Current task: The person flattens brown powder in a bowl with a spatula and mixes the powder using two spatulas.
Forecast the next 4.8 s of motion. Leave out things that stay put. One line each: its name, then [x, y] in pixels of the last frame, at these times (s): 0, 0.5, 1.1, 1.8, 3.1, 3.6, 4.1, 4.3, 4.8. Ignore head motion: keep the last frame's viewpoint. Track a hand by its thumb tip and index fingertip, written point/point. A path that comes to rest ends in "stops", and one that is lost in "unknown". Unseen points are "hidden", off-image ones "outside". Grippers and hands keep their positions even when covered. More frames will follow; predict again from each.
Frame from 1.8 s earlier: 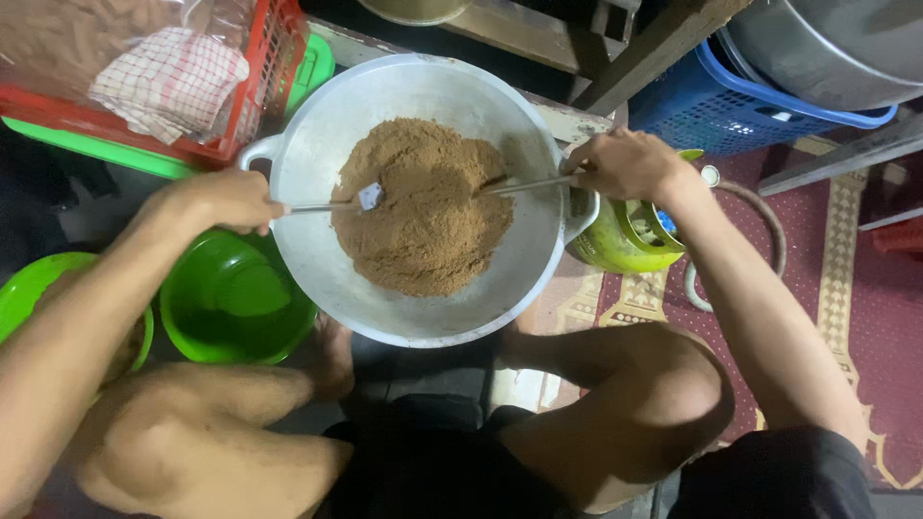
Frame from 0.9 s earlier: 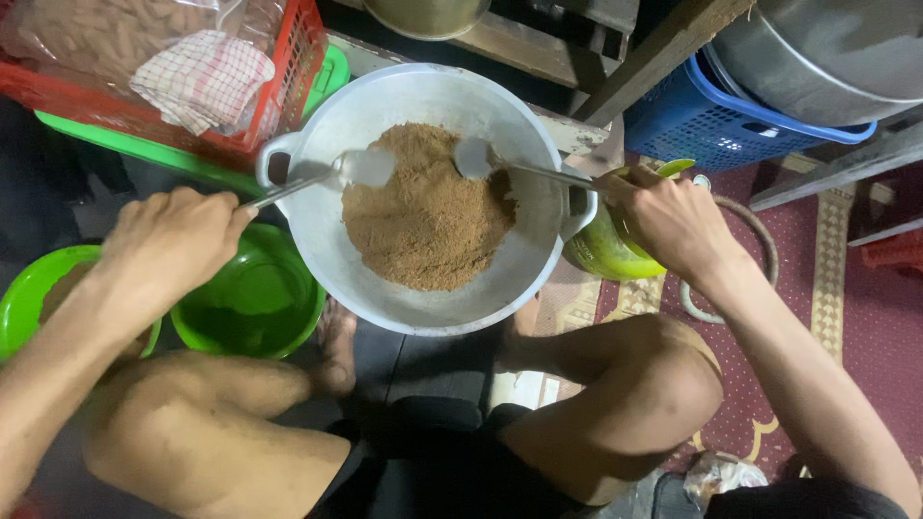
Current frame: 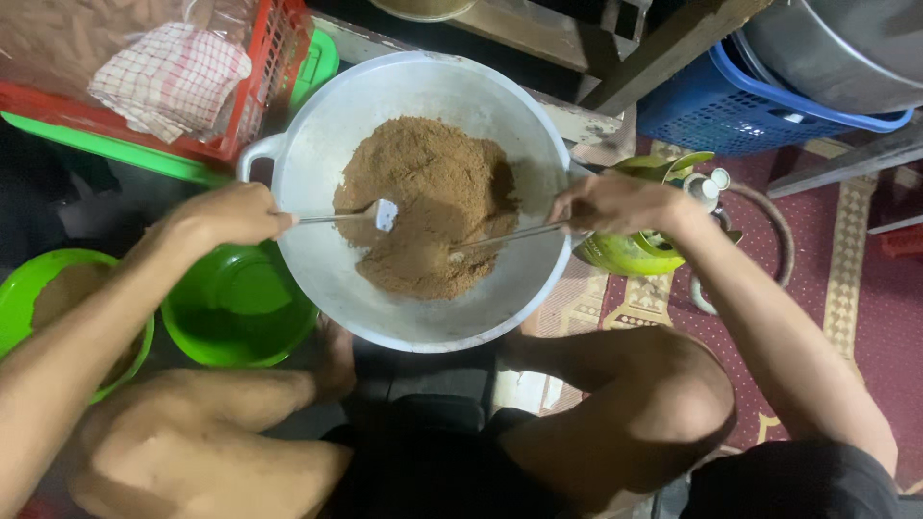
slotted metal spatula: [332, 218] [359, 169] [292, 165] [336, 191] [298, 165] [334, 197] [324, 201] [300, 190] [292, 233]
long-handled rounded metal spatula: [516, 235] [506, 232] [558, 157] [523, 179] [575, 250] [522, 231] [511, 229] [523, 211] [557, 192]
left hand: [291, 220]/[274, 241] [312, 201]/[306, 223] [247, 201]/[229, 201] [308, 198]/[293, 216] [249, 190]/[234, 205] [306, 210]/[295, 222] [294, 211]/[268, 224] [254, 208]/[208, 232] [235, 230]/[195, 230]
right hand: [565, 231]/[546, 221] [554, 239]/[545, 231] [649, 196]/[643, 186] [577, 199]/[559, 183] [639, 245]/[631, 244] [557, 233]/[557, 235] [569, 230]/[573, 221] [601, 228]/[637, 222] [630, 180]/[659, 208]

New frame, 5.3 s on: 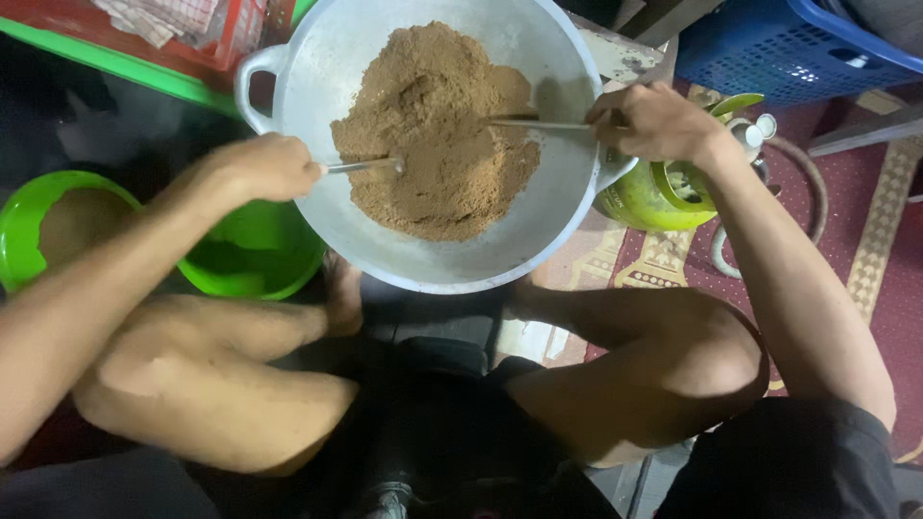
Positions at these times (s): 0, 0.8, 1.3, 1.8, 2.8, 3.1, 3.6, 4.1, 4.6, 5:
slotted metal spatula: [350, 167] [302, 103] [343, 106] [346, 116] [322, 176] [355, 183] [345, 177] [308, 160] [341, 184] [373, 181]
long-handled rounded metal spatula: [544, 125] [587, 131] [561, 165] [534, 157] [551, 124] [533, 127] [551, 100] [594, 117] [550, 132] [515, 112]
left hand: [322, 168]/[296, 182] [240, 136]/[215, 138] [315, 100]/[281, 111] [318, 139]/[295, 148] [272, 163]/[246, 170] [322, 184]/[297, 207] [287, 200]/[291, 195] [224, 153]/[213, 138] [306, 173]/[279, 183] [346, 192]/[333, 205]
right hand: [606, 130]/[588, 130] [673, 152]/[689, 155] [615, 163]/[610, 175] [612, 176]/[597, 166] [600, 125]/[594, 123] [588, 128]/[576, 128] [643, 122]/[622, 101] [689, 99]/[691, 126] [600, 131]/[596, 131] [600, 137]/[584, 129]

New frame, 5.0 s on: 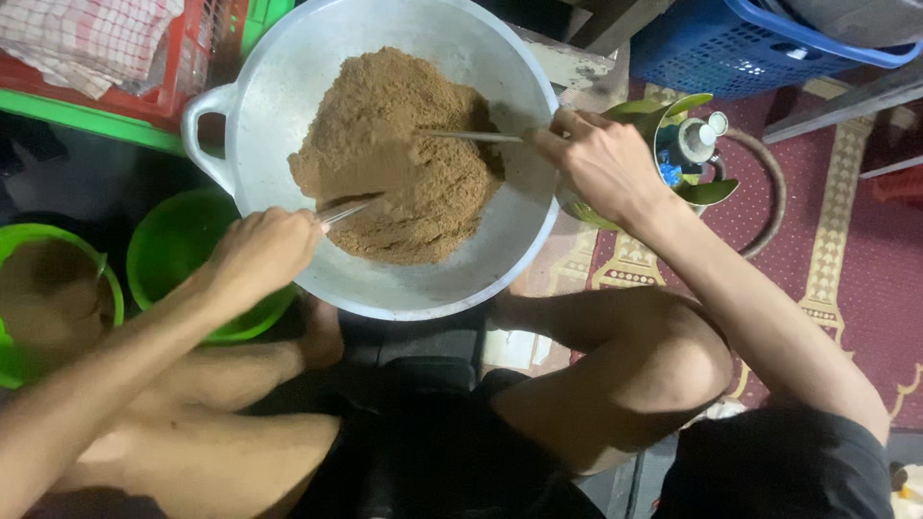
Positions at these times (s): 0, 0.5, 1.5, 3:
slotted metal spatula: [340, 212] [269, 119] [331, 145] [361, 213]
long-handled rounded metal spatula: [476, 136] [556, 144] [488, 188] [473, 139]
left hand: [313, 226]/[302, 239] [206, 152]/[181, 163] [295, 167]/[290, 177] [336, 215]/[314, 247]
right hand: [560, 154]/[545, 147] [646, 128]/[656, 154] [555, 197]/[547, 195] [546, 156]/[536, 155]

